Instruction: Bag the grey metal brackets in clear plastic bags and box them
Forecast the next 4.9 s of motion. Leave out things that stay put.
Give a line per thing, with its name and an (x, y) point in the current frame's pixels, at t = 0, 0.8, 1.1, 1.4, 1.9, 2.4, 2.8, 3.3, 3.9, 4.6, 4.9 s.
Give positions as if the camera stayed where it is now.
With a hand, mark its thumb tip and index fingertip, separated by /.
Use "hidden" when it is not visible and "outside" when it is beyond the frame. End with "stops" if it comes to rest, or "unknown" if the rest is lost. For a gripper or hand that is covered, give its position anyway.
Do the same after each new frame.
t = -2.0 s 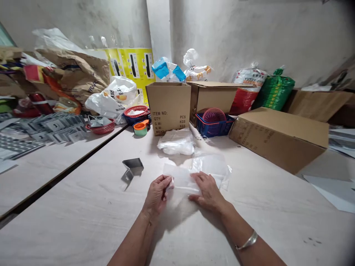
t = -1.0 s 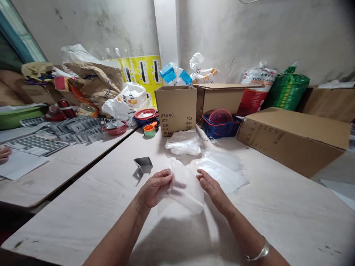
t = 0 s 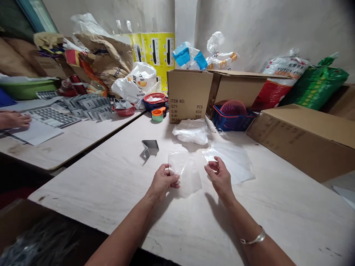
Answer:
grey metal bracket: (149, 149) (149, 149) (149, 149) (149, 149) (149, 149) (149, 149) (149, 149) (149, 149) (150, 147) (183, 197) (186, 194)
clear plastic bag: (184, 174) (184, 173) (185, 170) (185, 173) (184, 168) (185, 169) (184, 169) (169, 164) (175, 163) (180, 167) (183, 166)
left hand: (180, 175)/(172, 167) (185, 180)/(173, 163) (179, 179)/(180, 169) (176, 180)/(181, 172) (182, 183)/(182, 177) (178, 179)/(180, 176) (178, 178)/(177, 183) (176, 180)/(179, 177) (176, 178)/(179, 177) (175, 175)/(176, 177) (175, 177)/(179, 176)

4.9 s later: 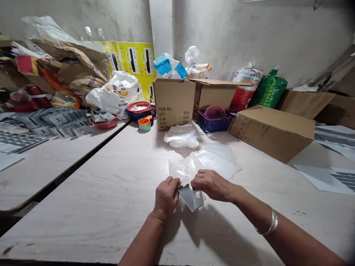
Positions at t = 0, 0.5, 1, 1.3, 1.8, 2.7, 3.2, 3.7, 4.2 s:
grey metal bracket: (191, 197) (191, 185) (180, 178) (178, 178) (182, 177) (186, 178) (190, 173) (182, 183) (186, 184)
clear plastic bag: (183, 171) (184, 175) (177, 174) (175, 173) (182, 175) (188, 177) (192, 173) (185, 182) (189, 182)
left hand: (178, 184)/(181, 182) (183, 186)/(187, 183) (176, 179)/(174, 184) (174, 177)/(171, 182) (178, 181)/(176, 188) (180, 175)/(179, 179) (186, 180)/(181, 189) (178, 174)/(174, 182) (175, 181)/(172, 188)
right hand: (196, 185)/(195, 191) (194, 177)/(195, 180) (188, 178)/(191, 171) (190, 184)/(193, 180) (193, 175)/(189, 170) (200, 175)/(197, 176) (203, 174)/(200, 178) (199, 178)/(194, 177) (201, 171)/(199, 175)

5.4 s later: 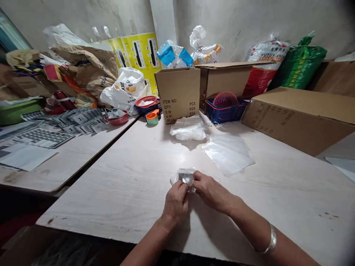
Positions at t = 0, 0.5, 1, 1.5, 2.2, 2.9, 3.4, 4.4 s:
grey metal bracket: (186, 178) (185, 176) (185, 177) (185, 176) (184, 178) (172, 161) (160, 160) (155, 148)
clear plastic bag: (184, 178) (183, 176) (185, 176) (185, 175) (184, 176) (175, 164) (161, 160) (155, 148)
left hand: (186, 193)/(191, 192) (182, 187)/(186, 188) (183, 186)/(186, 187) (181, 184)/(180, 175) (186, 184)/(185, 174) (170, 169)/(175, 169) (158, 168)/(162, 171) (151, 164)/(164, 151)
right hand: (197, 188)/(191, 191) (190, 184)/(188, 185) (193, 188)/(190, 185) (189, 183)/(187, 185) (193, 181)/(188, 172) (202, 173)/(202, 164) (201, 174)/(199, 169) (215, 162)/(210, 158)

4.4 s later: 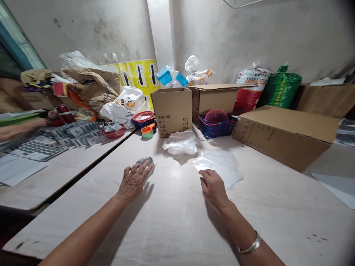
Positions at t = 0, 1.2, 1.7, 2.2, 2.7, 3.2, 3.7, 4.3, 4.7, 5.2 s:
clear plastic bag: hidden (184, 184) (180, 186) (176, 191) (175, 196) (179, 197) (184, 182) (187, 186) (180, 180) (182, 182)
left hand: (141, 180)/(154, 166) (181, 179)/(180, 181) (173, 176)/(169, 183) (167, 172)/(166, 181) (166, 171)/(166, 175) (169, 171)/(173, 175) (178, 180)/(178, 179) (181, 186)/(176, 184) (174, 175)/(168, 177) (178, 177)/(174, 180)
right hand: (204, 178)/(199, 174) (189, 188)/(186, 180) (204, 177)/(203, 171) (189, 193)/(188, 182) (203, 176)/(205, 169) (189, 184)/(190, 173) (195, 176)/(200, 170) (200, 172)/(205, 167) (195, 180)/(199, 168) (186, 189)/(188, 179)

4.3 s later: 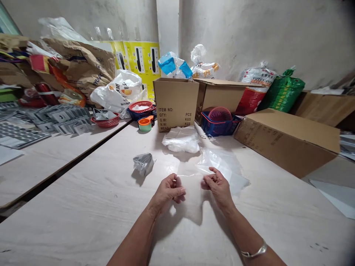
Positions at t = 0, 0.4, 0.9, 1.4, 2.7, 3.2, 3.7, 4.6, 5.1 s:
clear plastic bag: (191, 188) (184, 181) (186, 184) (187, 182) (190, 182) (187, 182) (187, 182) (185, 178) (177, 179)
left hand: (186, 189)/(180, 186) (178, 176)/(170, 178) (182, 178)/(177, 181) (189, 184)/(182, 183) (175, 184)/(177, 180) (178, 181)/(177, 182) (181, 182)/(179, 181) (177, 184)/(172, 177) (174, 187)/(169, 173)
right hand: (206, 174)/(210, 168) (201, 183)/(206, 169) (191, 193)/(192, 181) (198, 184)/(195, 185) (208, 184)/(202, 174) (204, 187)/(199, 176) (199, 183)/(198, 176) (193, 189)/(189, 181) (194, 190)/(189, 183)

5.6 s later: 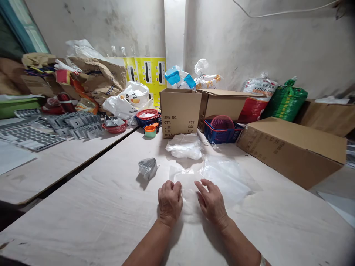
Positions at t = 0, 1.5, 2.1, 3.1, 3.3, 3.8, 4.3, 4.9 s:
clear plastic bag: (186, 186) (190, 185) (189, 185) (184, 182) (184, 182) (185, 181) (175, 182) (173, 180)
left hand: (178, 189)/(181, 185) (185, 193)/(182, 180) (177, 186)/(179, 187) (171, 185)/(173, 188) (170, 186)/(173, 188) (176, 187)/(179, 189) (162, 192)/(166, 195) (165, 189)/(163, 191)
right hand: (201, 192)/(196, 182) (198, 194)/(196, 194) (198, 194)/(196, 190) (198, 193)/(191, 193) (198, 194)/(191, 191) (199, 194)/(192, 190) (190, 197)/(185, 200) (182, 195)/(181, 197)

